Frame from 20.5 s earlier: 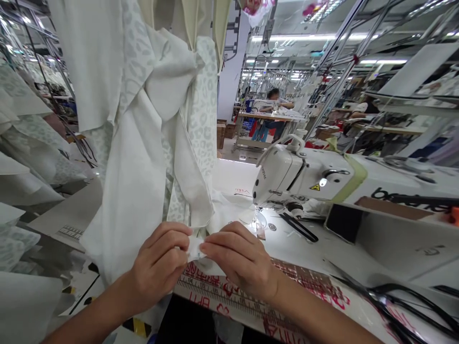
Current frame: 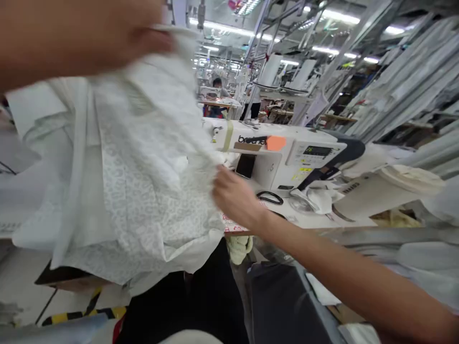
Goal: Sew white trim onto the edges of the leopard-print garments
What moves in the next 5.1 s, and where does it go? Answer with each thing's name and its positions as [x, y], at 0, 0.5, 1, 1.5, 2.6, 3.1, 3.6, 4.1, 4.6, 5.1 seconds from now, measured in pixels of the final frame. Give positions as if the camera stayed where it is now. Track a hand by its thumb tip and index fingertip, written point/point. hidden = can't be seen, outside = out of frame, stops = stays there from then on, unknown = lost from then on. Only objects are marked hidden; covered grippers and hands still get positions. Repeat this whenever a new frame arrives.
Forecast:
leopard-print garment: hidden [107, 130] [131, 155] [156, 161] [108, 137] outside stops

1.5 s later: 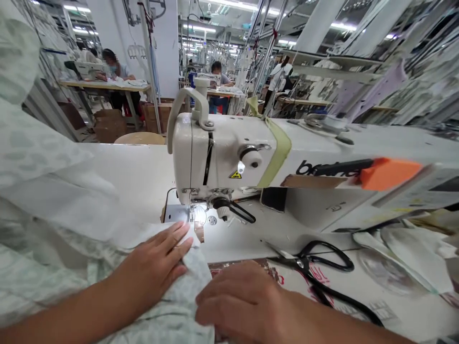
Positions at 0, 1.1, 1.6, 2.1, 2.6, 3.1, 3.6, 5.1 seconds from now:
leopard-print garment: [79, 248] outside hidden hidden hidden hidden hidden hidden
left hand: [182, 260]/[192, 241] [181, 277]/[189, 254] unknown

